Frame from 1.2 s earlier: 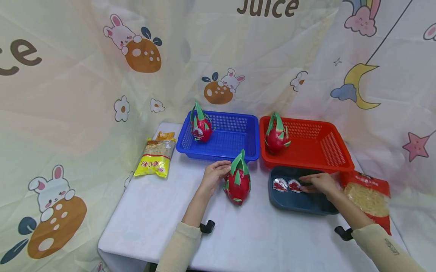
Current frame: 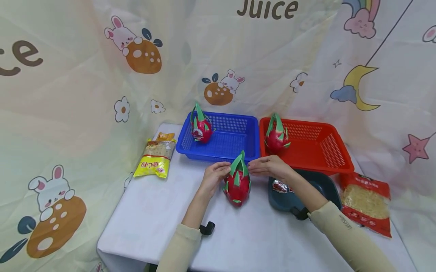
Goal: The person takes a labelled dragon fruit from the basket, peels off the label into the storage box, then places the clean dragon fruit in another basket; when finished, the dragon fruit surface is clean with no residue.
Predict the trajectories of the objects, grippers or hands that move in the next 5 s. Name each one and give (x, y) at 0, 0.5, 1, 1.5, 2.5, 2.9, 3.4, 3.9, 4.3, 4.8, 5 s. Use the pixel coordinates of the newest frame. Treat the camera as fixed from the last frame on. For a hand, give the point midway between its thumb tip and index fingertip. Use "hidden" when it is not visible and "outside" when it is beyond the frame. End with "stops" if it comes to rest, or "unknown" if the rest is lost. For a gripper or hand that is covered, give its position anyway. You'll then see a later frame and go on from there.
red dragon fruit with green leaves: (237, 186) (237, 187) (240, 187) (263, 166) (299, 140) (305, 143) (306, 143) (301, 141) (298, 142) (297, 140) (297, 139)
left hand: (232, 167) (232, 167) (232, 165) (236, 162) (257, 169) (258, 167) (262, 166) (265, 163) (266, 161) (264, 164) (261, 167)
right hand: (253, 165) (247, 166) (248, 165) (277, 143) (314, 117) (318, 123) (317, 125) (311, 124) (310, 125) unknown

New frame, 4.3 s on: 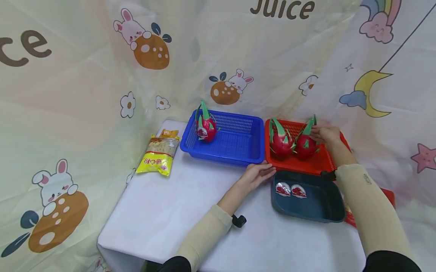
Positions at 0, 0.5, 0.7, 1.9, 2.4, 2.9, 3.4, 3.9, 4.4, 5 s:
red dragon fruit with green leaves: (206, 128) (206, 128) (206, 128) (206, 128) (206, 128) (206, 128) (207, 133) (211, 134) (223, 133) (239, 152)
round red and white sticker label: (202, 132) (202, 132) (202, 132) (202, 132) (202, 132) (202, 132) (200, 137) (203, 139) (217, 136) (233, 156)
left hand: (271, 164) (269, 167) (267, 169) (210, 158) (203, 157) (199, 155) (199, 153) (198, 153) (199, 153) (202, 153)

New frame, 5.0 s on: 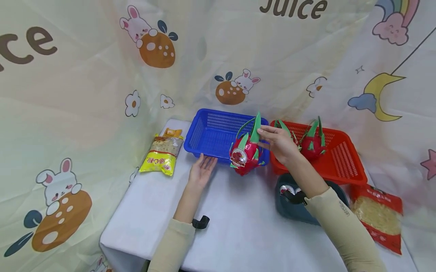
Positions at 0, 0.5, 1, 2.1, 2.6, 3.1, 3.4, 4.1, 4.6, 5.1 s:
red dragon fruit with green leaves: (245, 154) (254, 178) (252, 188) (248, 193) (248, 193) (247, 194) stops
round red and white sticker label: (238, 158) (250, 181) (248, 192) (250, 199) (250, 199) (251, 200) stops
left hand: (206, 154) (206, 153) (206, 154) (241, 168) (243, 170) stops
right hand: (259, 128) (266, 150) (263, 163) (264, 178) (261, 188) (259, 189) (259, 191) (260, 192) (259, 195) (259, 197)

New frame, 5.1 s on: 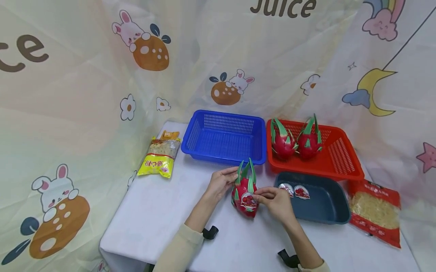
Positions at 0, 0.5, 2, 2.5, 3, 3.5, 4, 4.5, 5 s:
round red and white sticker label: (249, 202) (247, 203) (244, 204) (243, 204) (241, 204) (239, 205) (241, 197) (255, 188) (280, 189)
right hand: (257, 196) (257, 195) (252, 201) (251, 200) (249, 200) (248, 200) (250, 191) (264, 184) (289, 185)

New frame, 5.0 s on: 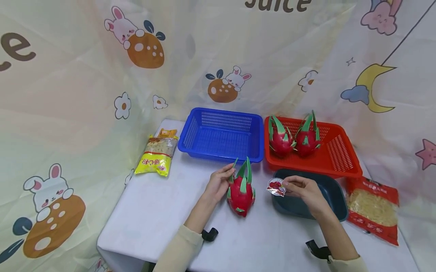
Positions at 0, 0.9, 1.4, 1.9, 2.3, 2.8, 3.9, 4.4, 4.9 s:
red dragon fruit with green leaves: (240, 196) (241, 196) (241, 196) (241, 196) (241, 196) (241, 196) (242, 197) (243, 198) (261, 179)
round red and white sticker label: (277, 187) (290, 196) (290, 203) stops
left hand: (235, 169) (235, 168) (236, 168) (236, 168) (236, 168) (237, 168) (239, 172) (239, 171) (244, 168)
right hand: (286, 183) (298, 192) (298, 199) (297, 202) (297, 202) (294, 195) (252, 176) (252, 175) (277, 157)

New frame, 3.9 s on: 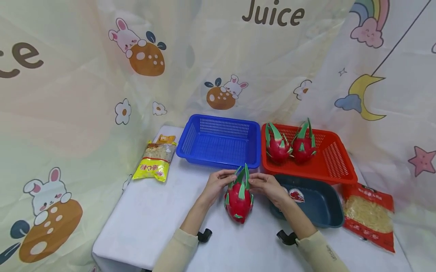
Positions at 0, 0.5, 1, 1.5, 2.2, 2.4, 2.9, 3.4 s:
red dragon fruit with green leaves: (239, 202) (240, 203) (257, 183) (284, 165) (299, 152) (300, 154) (299, 157) (298, 160)
left hand: (237, 177) (236, 176) (241, 173) (254, 173) (267, 167) stops
right hand: (249, 181) (250, 180) (273, 162) (305, 142) (319, 134) (318, 135) (316, 140) (316, 149)

